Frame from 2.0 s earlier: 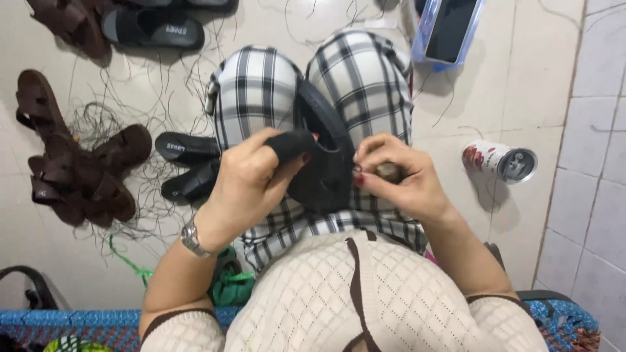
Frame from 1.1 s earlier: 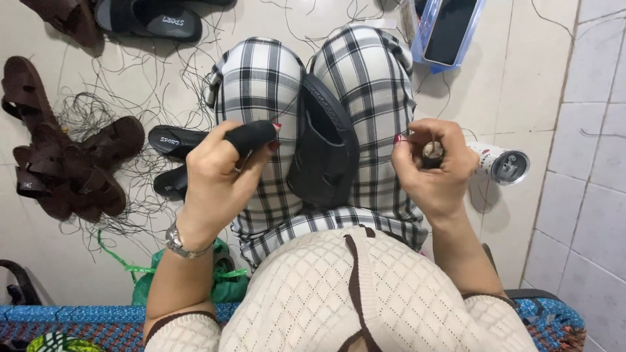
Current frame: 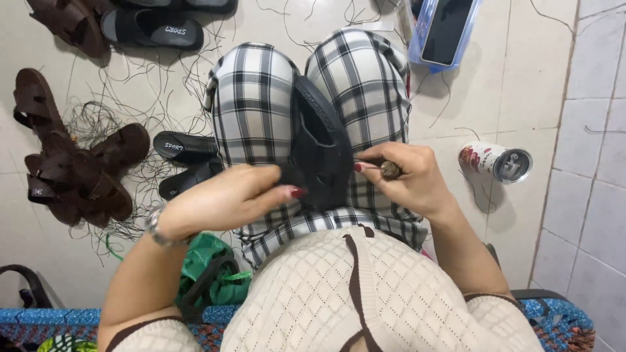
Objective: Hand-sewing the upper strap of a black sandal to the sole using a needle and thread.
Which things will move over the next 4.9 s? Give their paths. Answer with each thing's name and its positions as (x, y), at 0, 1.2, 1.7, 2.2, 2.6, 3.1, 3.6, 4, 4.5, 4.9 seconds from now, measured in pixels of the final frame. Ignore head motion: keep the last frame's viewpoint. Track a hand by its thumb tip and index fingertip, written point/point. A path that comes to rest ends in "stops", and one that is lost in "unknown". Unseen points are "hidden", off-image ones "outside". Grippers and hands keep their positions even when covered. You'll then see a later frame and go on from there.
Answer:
wooden-handled sewing awl: (388, 169) (400, 135) (374, 168) (381, 173) (367, 165) (350, 162) (368, 170) (382, 175) (374, 172) (349, 168)
left hand: (291, 187)/(271, 200) (198, 180)/(196, 177) (318, 139)/(288, 129) (338, 133)/(305, 114) (344, 128)/(309, 109) (337, 134)/(307, 110) (333, 132)/(311, 121) (338, 135)/(301, 126) (348, 129)/(293, 124) (337, 133)/(304, 111)
right hand: (358, 166)/(357, 158) (374, 152)/(376, 106) (373, 169)/(343, 157) (384, 180)/(349, 153) (365, 177)/(349, 149) (349, 171)/(349, 161) (405, 213)/(386, 184) (373, 184)/(351, 163) (374, 184)/(348, 157) (341, 169)/(348, 161)

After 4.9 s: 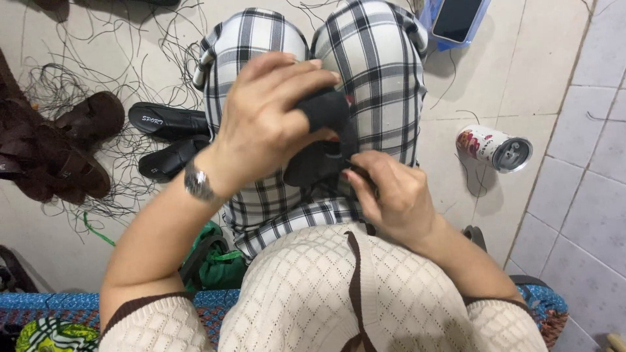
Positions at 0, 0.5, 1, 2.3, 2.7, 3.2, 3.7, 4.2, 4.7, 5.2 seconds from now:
black slide sandal: (322, 143) (329, 126) (332, 131) (327, 134) (327, 134) (322, 145) (333, 142) stops
wooden-handled sewing awl: (358, 171) (358, 177) hidden (481, 146) (392, 169) (406, 172) (406, 168) (386, 161) (369, 169) (357, 179)
left hand: (349, 135)/(311, 108) (303, 177)/(300, 181) (316, 164)/(321, 148) (236, 141)/(227, 145) (309, 180)/(314, 188) (326, 133)/(301, 116) (362, 111)/(321, 101) (360, 110)/(323, 97) (311, 147)/(264, 138) (305, 184)/(313, 172)
right hand: (349, 171)/(357, 163) (347, 179)/(359, 165) (389, 203)/(380, 168) (398, 155)/(394, 141) (362, 158)/(364, 165) (403, 176)/(377, 152) (398, 171)/(370, 147) (384, 178)/(364, 145) (352, 178)/(365, 162) (348, 179)/(354, 166)

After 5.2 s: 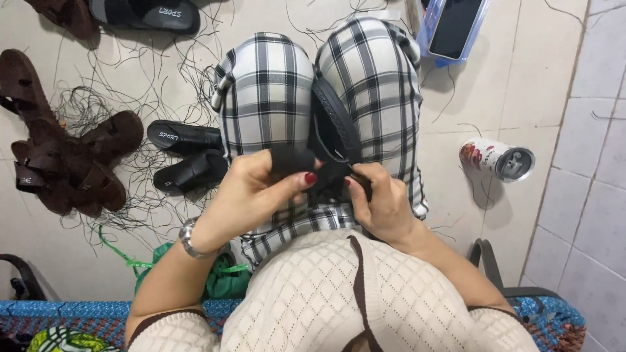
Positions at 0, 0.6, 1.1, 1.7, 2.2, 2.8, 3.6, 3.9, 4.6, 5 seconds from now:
wooden-handled sewing awl: (360, 180) (352, 176) (409, 199) (407, 203) (385, 186) (397, 180) (385, 184) (386, 183) (388, 179) (393, 167)
black sewing thread: hidden hidden hidden (359, 192) (357, 176) (364, 169) (315, 159) (262, 147) (346, 166) hidden
left hand: (309, 179)/(317, 168) (306, 159)/(303, 156) (306, 160)/(313, 147) (304, 156)/(311, 148) (312, 163)/(315, 153) (305, 162)/(309, 146) (295, 164)/(295, 154) (145, 109)/(124, 119) (289, 127)/(311, 133) (262, 104)/(209, 118)
right hand: (351, 180)/(357, 168) (345, 176)/(347, 165) (418, 208)/(404, 187) (387, 178)/(383, 170) (388, 168)/(377, 163) (406, 156)/(388, 149) (384, 159)/(374, 159) (612, 124)/(618, 124) (353, 167)/(354, 173) (399, 173)/(361, 157)

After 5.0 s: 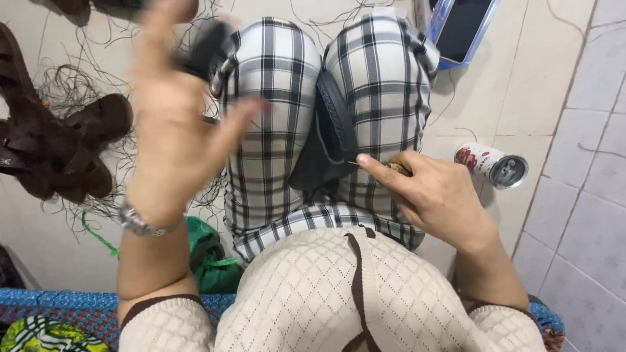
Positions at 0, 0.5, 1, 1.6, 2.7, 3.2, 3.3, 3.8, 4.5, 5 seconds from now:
black slide sandal: (329, 135) (329, 140) (328, 145) (330, 136) (330, 136) (334, 132) (334, 135) (331, 132) (333, 137) (322, 149)
wooden-handled sewing awl: (396, 168) (401, 169) (391, 169) (370, 166) (427, 206) (409, 186) (411, 183) (417, 170) (378, 155) (333, 147)
black sewing thread: hidden hidden hidden hidden (374, 190) (372, 174) hidden hidden hidden hidden
left hand: (264, 96)/(207, 108) (352, 130)/(318, 107) (360, 121)/(324, 99) (306, 132)/(270, 139) (303, 147)/(312, 135) (317, 161)/(317, 154) (312, 160)/(308, 157) (272, 168)/(261, 179) (306, 162)/(312, 175) (325, 183)/(313, 176)
right hand: (401, 175)/(364, 157) (411, 175)/(364, 151) (381, 184)/(361, 149) (379, 162)/(370, 155) (402, 205)/(396, 194) (399, 182)/(387, 173) (382, 165)/(375, 164) (410, 152)/(406, 142) (354, 145)/(359, 116) (336, 140)/(332, 89)

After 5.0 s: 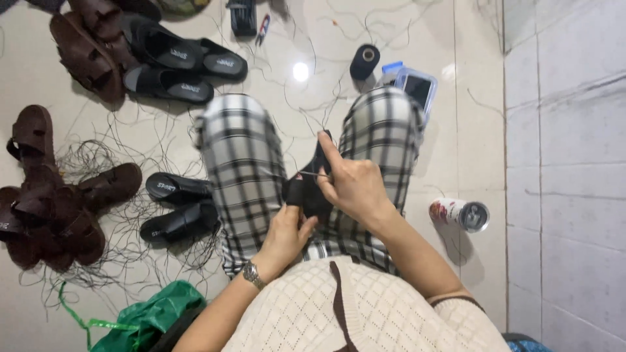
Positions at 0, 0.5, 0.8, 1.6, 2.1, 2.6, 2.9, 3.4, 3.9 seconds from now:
black slide sandal: (312, 181) (320, 169) (320, 169) (314, 175) (317, 176) (317, 176) (318, 167) (319, 166) (320, 160)
wooden-handled sewing awl: (321, 175) (352, 223) (379, 214) (369, 189) (355, 191) (343, 187) (344, 192) (346, 198) (375, 200)
black sewing thread: hidden hidden (260, 198) hidden hidden hidden hidden (322, 183) hidden
left hand: (315, 218)/(305, 213) (312, 224)/(309, 223) (192, 204)/(191, 198) (331, 167)/(315, 158) (341, 164)/(317, 154) (333, 162)/(316, 153) (299, 195)/(283, 202) (306, 184)/(305, 180) (314, 188)/(317, 169)
right hand: (323, 170)/(318, 133) (348, 223)/(345, 224) (375, 220)/(354, 200) (372, 197)/(341, 179) (365, 198)/(342, 178) (343, 195)/(336, 176) (346, 195)/(339, 182) (342, 198)/(342, 190) (357, 210)/(356, 182)

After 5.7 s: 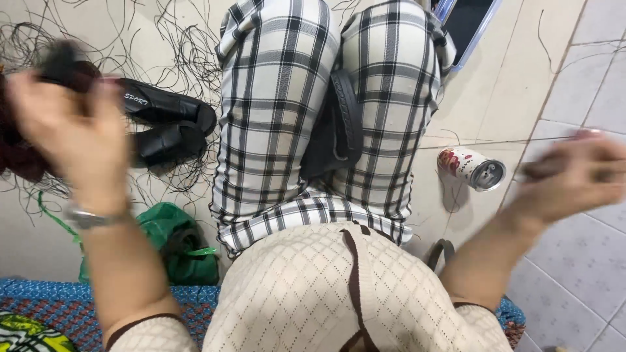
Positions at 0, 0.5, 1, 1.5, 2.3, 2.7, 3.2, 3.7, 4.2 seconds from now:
black slide sandal: (335, 127) (321, 127) (327, 116) (340, 110) (340, 110) (340, 110) (340, 110) (339, 124) (345, 121)
wooden-handled sewing awl: (540, 168) (346, 129) (357, 113) (382, 136) (377, 199) (460, 114) (436, 131) (400, 156) (402, 153)
left hand: (114, 92)/(100, 104) (322, 198)/(306, 192) (332, 170)/(309, 167) (304, 171)/(299, 173) (328, 146)/(327, 163) outside (171, 88)/(153, 59) (355, 83)/(334, 88) (366, 93)/(333, 97)
right hand: (577, 145)/(599, 159) (348, 119)/(349, 73) (356, 101)/(362, 51) (352, 143)/(356, 100) (345, 192)/(345, 196) (442, 121)/(446, 113) (402, 125)/(404, 117) (394, 155)/(370, 140) (402, 150)/(368, 133)

